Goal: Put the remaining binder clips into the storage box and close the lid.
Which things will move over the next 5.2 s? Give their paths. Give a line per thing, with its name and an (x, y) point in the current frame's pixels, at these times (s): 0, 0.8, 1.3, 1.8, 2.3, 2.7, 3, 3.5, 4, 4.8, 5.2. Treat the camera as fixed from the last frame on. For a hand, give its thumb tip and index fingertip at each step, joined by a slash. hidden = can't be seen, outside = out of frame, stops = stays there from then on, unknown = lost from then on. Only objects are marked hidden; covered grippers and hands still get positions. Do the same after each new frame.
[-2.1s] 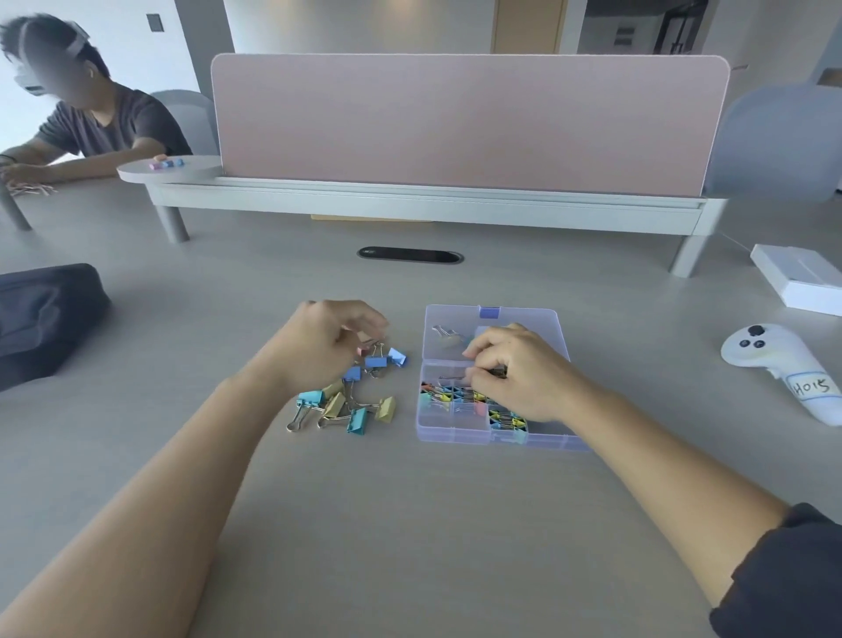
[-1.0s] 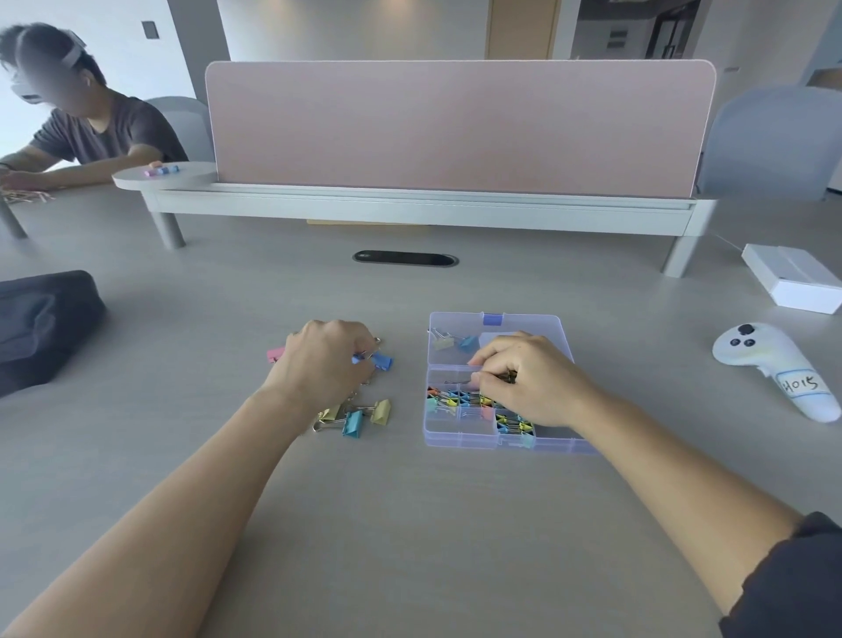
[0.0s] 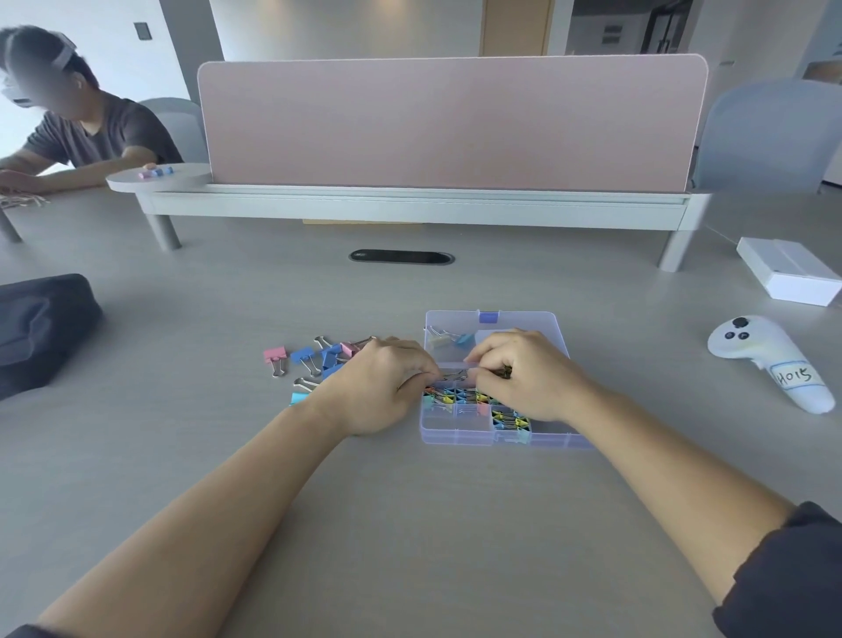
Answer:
blue binder clip: (331, 353) (331, 353) (331, 353) (331, 353) (331, 353) hidden hidden hidden (458, 340) (471, 360) (469, 366)
pink binder clip: (350, 349) (350, 349) (350, 349) (350, 349) (350, 349) (350, 349) (364, 344) (389, 351) stops
left hand: (423, 374)/(435, 380) (415, 372)/(445, 373) (398, 388)/(453, 375) (328, 342)/(361, 327) (321, 356)/(348, 345) (347, 348)/(360, 348) (354, 344)/(351, 349) (336, 340)/(351, 321) (450, 333)/(440, 340) (401, 338)/(407, 329) (409, 368)/(441, 352)
right hand: (476, 371)/(496, 396) (477, 369)/(477, 386) (475, 371)/(482, 388) (469, 370)/(468, 385) (463, 376)/(471, 398) (466, 371)/(466, 387) (465, 369)/(465, 384) (468, 365)/(463, 382) (459, 351)/(459, 334) (475, 366)/(468, 358) (472, 368)/(461, 366)

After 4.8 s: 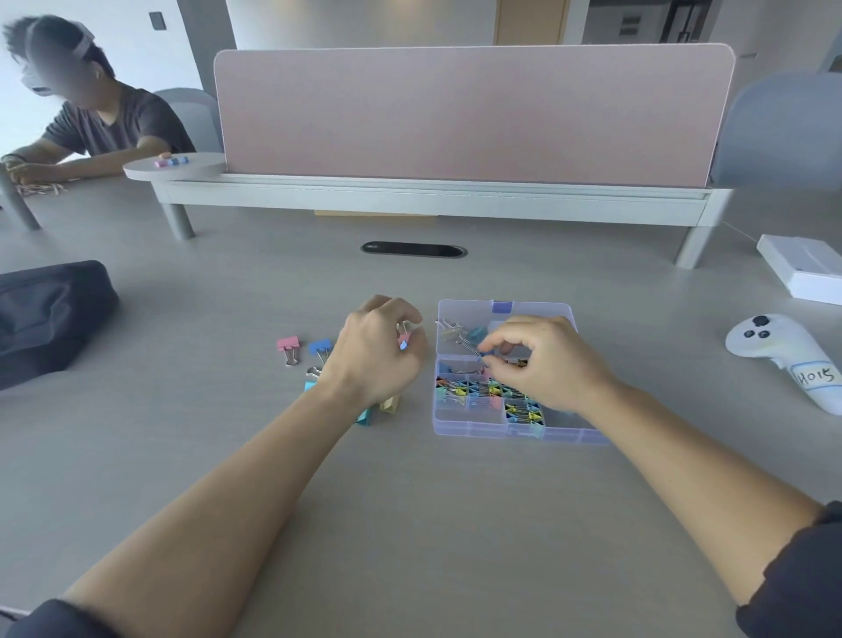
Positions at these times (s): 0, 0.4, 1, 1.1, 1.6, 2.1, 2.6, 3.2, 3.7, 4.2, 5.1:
blue binder clip: (484, 353) (482, 359) (479, 369) (478, 368) (510, 379) (510, 379) (510, 379) (510, 379) (510, 379) (517, 381) (532, 385)
yellow binder clip: (453, 332) (453, 332) (453, 332) (453, 332) (453, 332) (460, 332) (473, 348) (491, 372) hidden hidden hidden
left hand: (414, 330)/(420, 320) (422, 360)/(454, 345) (414, 365)/(445, 369) (410, 362)/(443, 366) (387, 345)/(400, 331) (449, 330)/(456, 320) (440, 336)/(435, 341) (480, 374)/(503, 360) (486, 390)/(498, 383) (485, 386)/(490, 386) (472, 391)/(493, 385)
right hand: (488, 359)/(481, 351) (485, 361)/(474, 359) (516, 352)/(483, 369) (514, 351)/(482, 367) (509, 353)/(478, 352) (540, 363)/(508, 359) (535, 364)/(509, 366) (534, 371)/(512, 349) (538, 368)/(510, 368) (539, 376)/(512, 382) (555, 372)/(525, 383)

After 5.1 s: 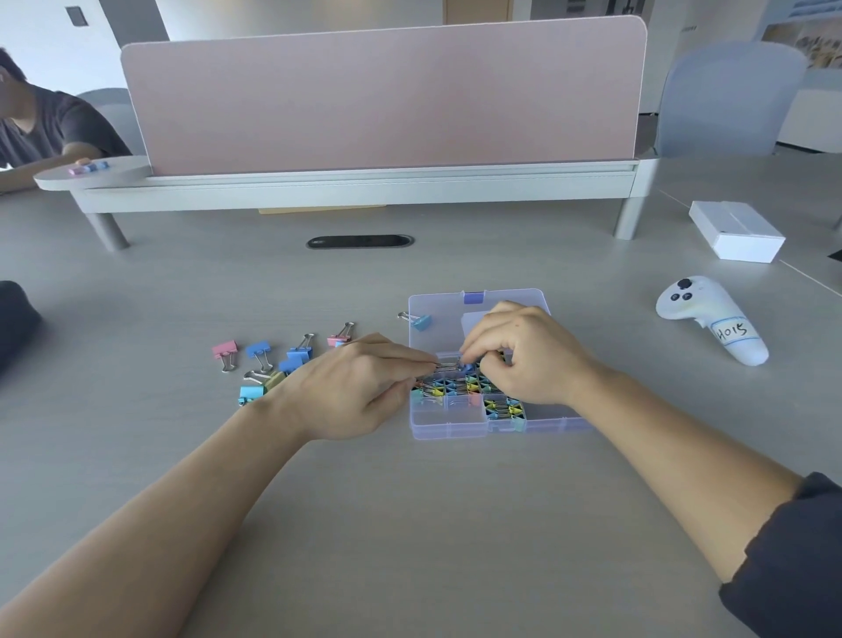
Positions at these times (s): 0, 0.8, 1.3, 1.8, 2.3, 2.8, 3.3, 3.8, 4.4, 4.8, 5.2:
clear purple storage box: (487, 366) (487, 366) (487, 366) (487, 366) (459, 369) stops
blue binder clip: (468, 367) (465, 366) (455, 366) (445, 366) (434, 366) stops
blue binder clip: (341, 346) (341, 346) (341, 346) (334, 349) (330, 321) (434, 365) (476, 350) hidden hidden hidden hidden
left hand: (406, 379)/(431, 371) (408, 382)/(431, 374) (326, 342)/(331, 317) (345, 347)/(353, 347) (339, 320)/(352, 299) (432, 341)/(438, 334) (430, 329)/(434, 333) (371, 332)/(379, 335) (288, 325)/(301, 323) (312, 340)/(295, 322) (303, 342)/(304, 342)
right hand: (489, 352)/(462, 365) (491, 348)/(467, 364) (463, 354)/(444, 334) (456, 354)/(439, 340) (442, 330)/(428, 323) (465, 342)/(459, 337) (500, 325)/(499, 330) (523, 350)/(518, 360) (490, 345)/(527, 367) (482, 350)/(520, 372) (482, 353)/(521, 376)

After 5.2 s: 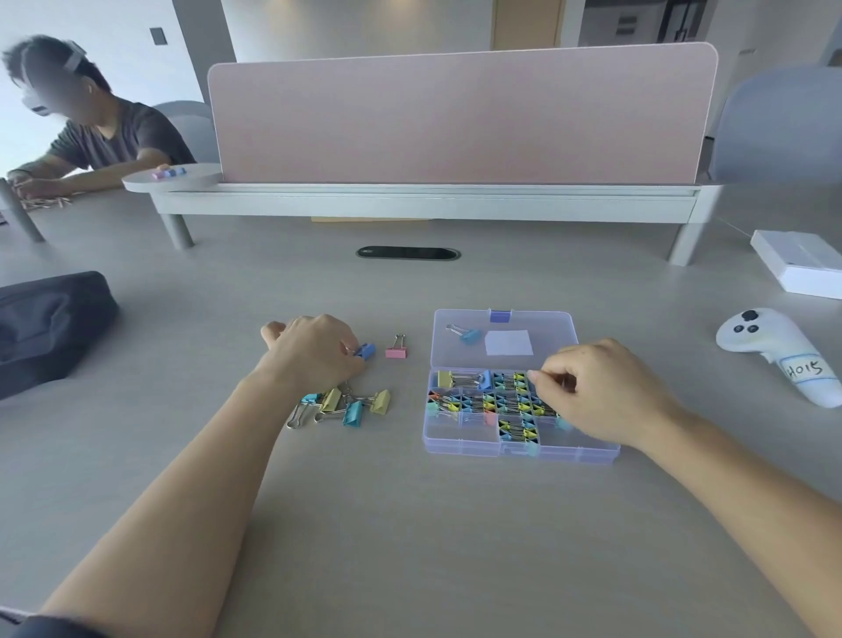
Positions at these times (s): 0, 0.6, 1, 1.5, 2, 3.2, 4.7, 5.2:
yellow binder clip: (380, 401) (382, 401) (470, 339) hidden hidden (582, 393) stops
pink binder clip: (396, 353) (396, 353) (396, 353) (396, 353) (396, 353) (396, 352) (515, 392) (540, 380)
left hand: (356, 347)/(357, 347) (383, 418)/(380, 396) (469, 357)/(463, 343) (539, 377)/(535, 346) (546, 399)/(547, 393) (405, 348)/(415, 346) (524, 369)/(516, 356) (489, 359)/(503, 338)
right hand: (535, 371)/(575, 397) (537, 368)/(576, 397) (535, 350)/(532, 333) (570, 386)/(573, 370) (576, 392)/(577, 393) (544, 387)/(531, 384) (546, 379)/(545, 379) (569, 381)/(571, 380)

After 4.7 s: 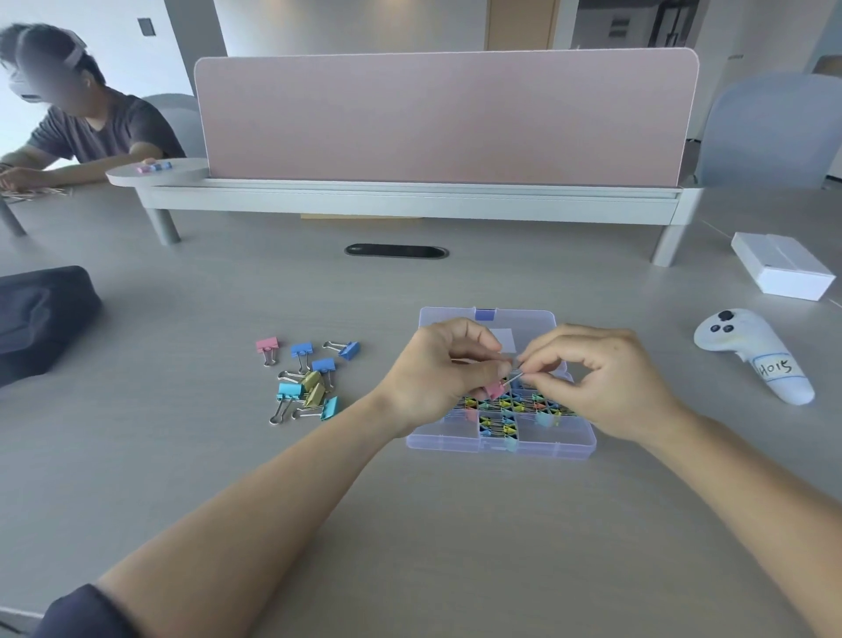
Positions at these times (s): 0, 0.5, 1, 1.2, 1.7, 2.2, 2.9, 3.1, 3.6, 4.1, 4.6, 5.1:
pink binder clip: (495, 389) (521, 377) (531, 381) (535, 382) (546, 385) (535, 386) (524, 384) stops
teal binder clip: (329, 408) (329, 408) (329, 408) (329, 408) (329, 408) (329, 408) (329, 408) (333, 407) (422, 361) (553, 358) (552, 372) (554, 384)
left hand: (504, 367)/(496, 354) (471, 356)/(486, 336) (518, 393)/(530, 387) (533, 403)/(534, 391) (537, 406)/(528, 392) (536, 403)/(534, 390) (367, 391)/(351, 389) (334, 420)/(343, 394) (421, 377)/(426, 362) (551, 360)/(553, 352) (522, 368)/(531, 375) (529, 386)/(528, 388)
right hand: (526, 376)/(524, 377) (550, 379)/(550, 378) (559, 385)/(554, 390) (562, 382)/(552, 389) (565, 384)/(551, 396) (566, 380)/(546, 389) (558, 366)/(537, 373) (560, 367)/(538, 374) (566, 357)/(542, 358) (548, 377)/(553, 354) (561, 387)/(558, 382) (568, 382)/(551, 382)

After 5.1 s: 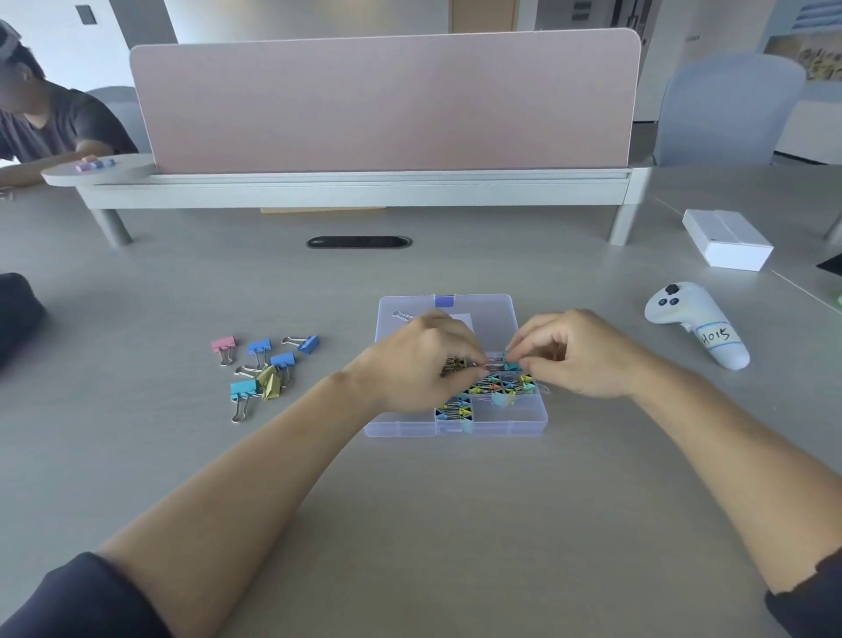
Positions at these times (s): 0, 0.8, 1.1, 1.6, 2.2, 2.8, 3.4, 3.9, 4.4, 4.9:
blue binder clip: (309, 343) (309, 343) (309, 343) (309, 343) (306, 344) (296, 346) (292, 349) (296, 349) (353, 372) (380, 413)
left hand: (484, 368)/(484, 370) (494, 386)/(499, 374) (487, 378)/(487, 371) (451, 354)/(451, 344) (299, 346)/(302, 334) (284, 341)/(291, 325) (295, 348)/(302, 344) (303, 349)/(301, 339) (358, 387)/(355, 371) (372, 412)/(379, 414)
right hand: (523, 362)/(507, 363) (528, 365)/(507, 371) (532, 360)/(510, 366) (526, 355)/(500, 357) (379, 361)/(373, 352) (318, 346)/(314, 343) (296, 353)/(308, 344) (330, 351)/(318, 348) (388, 382)/(384, 382) (399, 409)/(393, 416)

